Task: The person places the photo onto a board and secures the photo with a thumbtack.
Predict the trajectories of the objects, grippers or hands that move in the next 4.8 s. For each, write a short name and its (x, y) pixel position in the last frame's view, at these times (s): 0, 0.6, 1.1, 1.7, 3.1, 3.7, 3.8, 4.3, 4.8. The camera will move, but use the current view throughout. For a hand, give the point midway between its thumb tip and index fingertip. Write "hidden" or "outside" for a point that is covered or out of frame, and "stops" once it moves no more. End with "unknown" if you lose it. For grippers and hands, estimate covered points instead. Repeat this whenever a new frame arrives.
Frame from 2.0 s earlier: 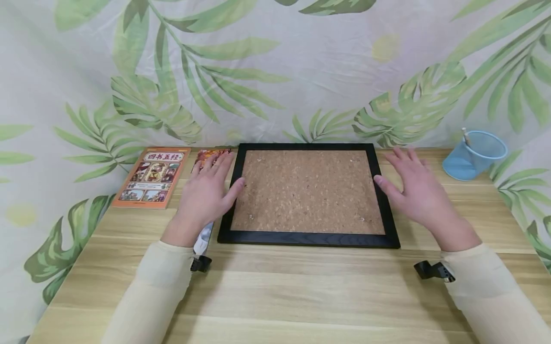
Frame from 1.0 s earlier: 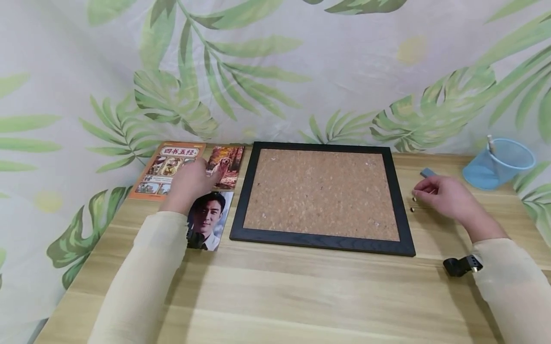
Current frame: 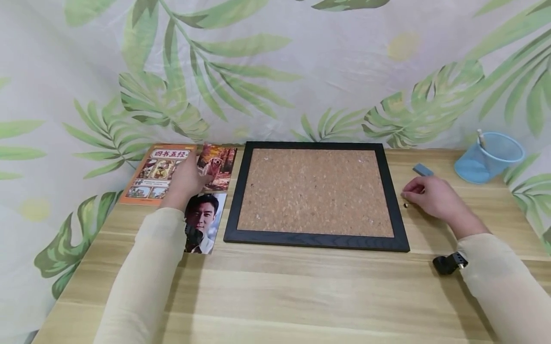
dog photo: (216, 167) (215, 169) (214, 170) (230, 177) (286, 186) stops
small metal thumbtack: (403, 195) (407, 195) (409, 191) (404, 187) (386, 189) (366, 181) (359, 180) (327, 174) (300, 167)
left hand: (196, 161) (200, 164) (192, 166) (208, 177) (265, 184) stops
right hand: (391, 194) (397, 194) (399, 189) (393, 186) (376, 188) (355, 182) (348, 182) (317, 174) (292, 170)

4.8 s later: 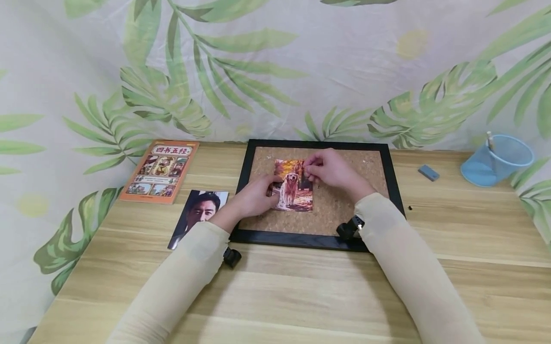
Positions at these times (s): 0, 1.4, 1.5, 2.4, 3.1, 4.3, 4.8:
left hand: (270, 186) (270, 187) (270, 187) (271, 187) (270, 185) (221, 189) (196, 201)
right hand: (295, 169) (283, 162) (283, 162) (286, 162) (289, 159) (350, 179) (380, 188)

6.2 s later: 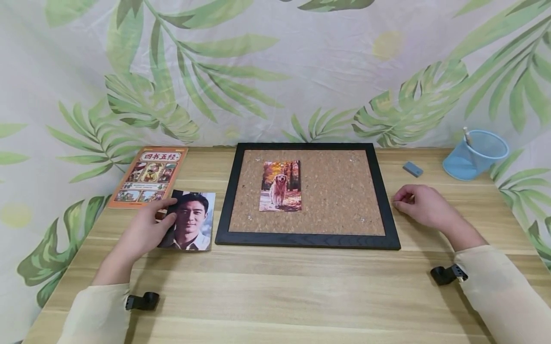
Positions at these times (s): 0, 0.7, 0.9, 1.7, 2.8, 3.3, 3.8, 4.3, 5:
portrait photo of a man: (188, 221) (189, 207) (195, 203) (254, 192) (293, 195) (308, 193) (316, 194) (330, 188) (333, 187)
small metal thumbtack: (395, 203) (397, 199) (397, 196) (394, 195) (381, 193) (378, 193) (374, 192) (375, 195) (362, 189)
left hand: (169, 206) (164, 196) (171, 192) (227, 188) (267, 188) (283, 186) (296, 183) (306, 178) (310, 178)
right hand: (382, 202) (385, 199) (385, 197) (382, 196) (371, 192) (369, 193) (362, 194) (363, 196) (351, 191)

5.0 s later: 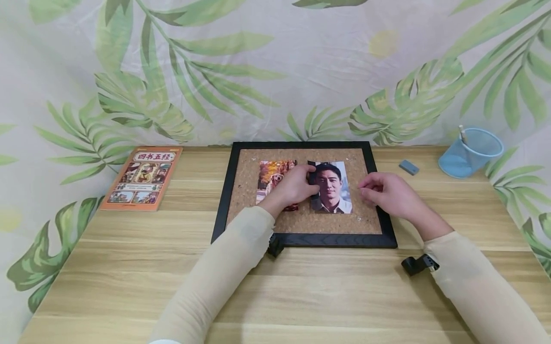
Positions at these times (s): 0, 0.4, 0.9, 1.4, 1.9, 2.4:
small metal thumbtack: (359, 188) (345, 174) (329, 165) stops
right hand: (348, 190) (334, 176) (319, 165) stops

